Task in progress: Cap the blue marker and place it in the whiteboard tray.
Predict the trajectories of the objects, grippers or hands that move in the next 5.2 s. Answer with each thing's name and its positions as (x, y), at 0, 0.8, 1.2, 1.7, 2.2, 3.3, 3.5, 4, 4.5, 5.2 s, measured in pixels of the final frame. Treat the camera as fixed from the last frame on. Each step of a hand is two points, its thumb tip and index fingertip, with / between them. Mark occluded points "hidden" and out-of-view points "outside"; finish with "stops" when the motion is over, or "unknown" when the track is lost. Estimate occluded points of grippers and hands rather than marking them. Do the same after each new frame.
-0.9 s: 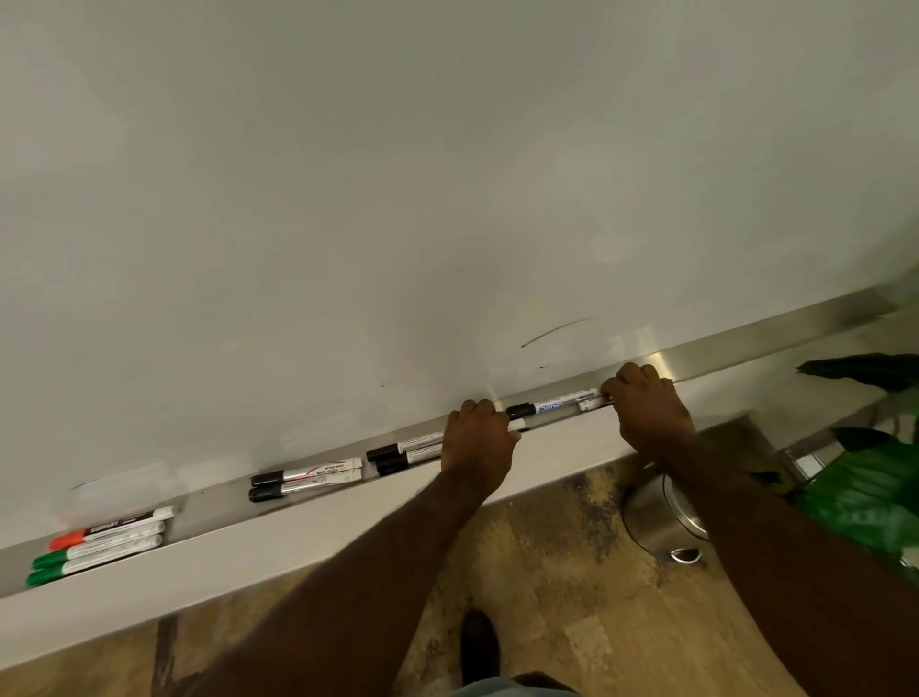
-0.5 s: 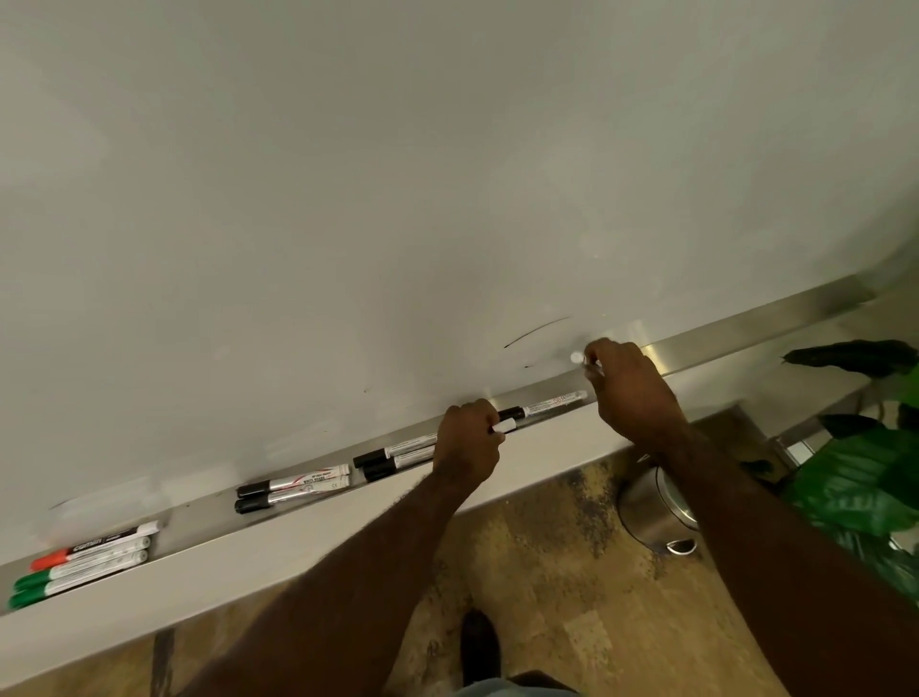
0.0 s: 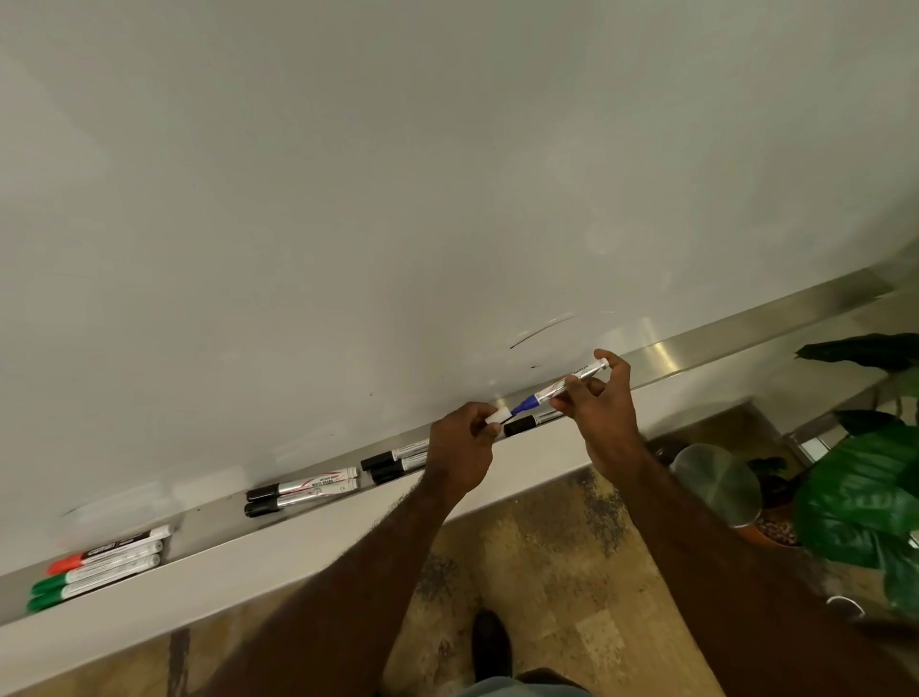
blue marker: (561, 385) (517, 396) (472, 403) (521, 386) (553, 386) (528, 398) (539, 393) (539, 393) (539, 393) (523, 398)
white and blue marker cap: (498, 415) (468, 418) (422, 416) (472, 395) (509, 400) (494, 406) (494, 406) (492, 406) (492, 406) (483, 410)
black marker: (402, 453) (402, 453) (412, 448) (457, 421) (528, 409) (528, 409) (528, 409) (528, 409) (528, 409) (514, 415)
black marker: (405, 466) (405, 466) (405, 466) (405, 466) (405, 466) (405, 466) (405, 466) (371, 454) (368, 446) (398, 440)
black marker: (534, 421) (534, 421) (534, 421) (534, 421) (534, 421) (534, 421) (534, 421) (534, 421) (534, 421) (507, 429)
pair of black markers: (302, 492) (302, 492) (302, 492) (302, 492) (302, 492) (302, 492) (302, 492) (327, 486) (401, 461) (416, 454)
left hand: (497, 422)/(495, 410) (468, 421)/(468, 411) (384, 460)/(382, 449) (428, 438)/(429, 424) (446, 450)/(452, 432) (457, 434)/(465, 414) (373, 468)/(384, 452) (296, 507)/(295, 487) (356, 488)/(360, 462) (383, 472)/(374, 452)
right hand: (568, 379)/(594, 352) (530, 386)/(538, 375) (497, 394)/(491, 398) (551, 382)/(543, 380) (583, 375)/(578, 382) (548, 390)/(553, 376) (479, 434)/(476, 426) (448, 442)/(432, 430) (432, 454)/(429, 411) (536, 398)/(553, 385)

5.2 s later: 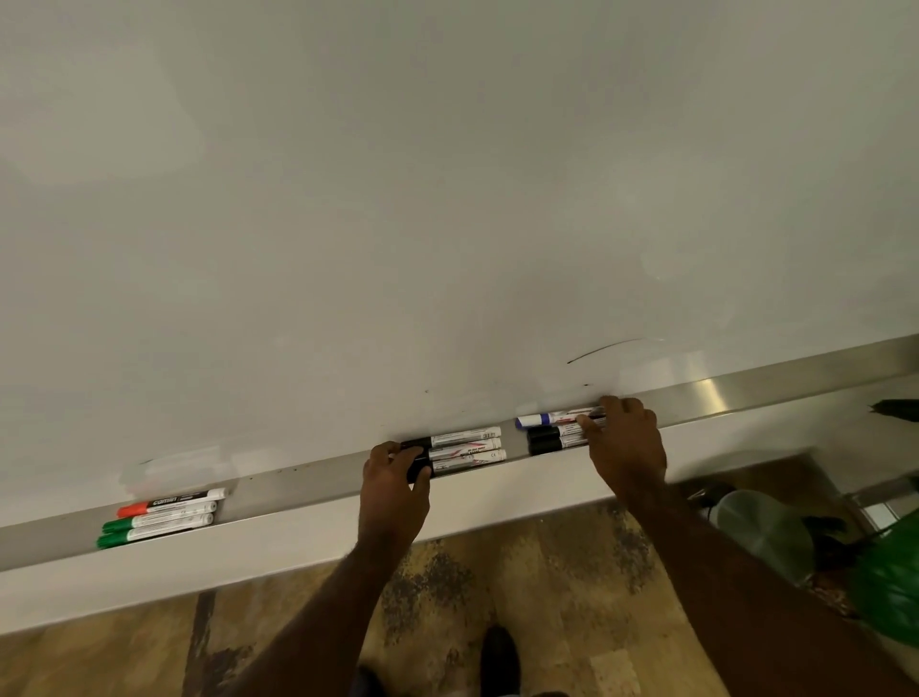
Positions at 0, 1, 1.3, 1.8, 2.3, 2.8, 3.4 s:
blue marker: (570, 415) (551, 418) (555, 418) (547, 417) (572, 416) (547, 418) (555, 417)
black marker: (564, 430) (544, 434) (547, 433) (538, 434) (551, 433) (523, 435) (545, 433)
black marker: (566, 441) (539, 449) (545, 446) (523, 451) (509, 454) (474, 457) (524, 450)
bunch of orange and green markers: (161, 519) (161, 519) (161, 519) (161, 519) (163, 517) (234, 499) (310, 483)
left hand: (425, 469)/(418, 448) (434, 478)/(434, 450) (416, 482)/(419, 453) (396, 471)/(389, 450) (182, 512)/(138, 501) (254, 493)/(222, 492) (331, 478)/(293, 475)
right hand: (584, 417)/(603, 406) (550, 429)/(566, 411) (563, 432)/(573, 411) (534, 423)/(562, 407) (488, 430)/(509, 418) (532, 416)/(560, 410) (553, 421)/(583, 414)

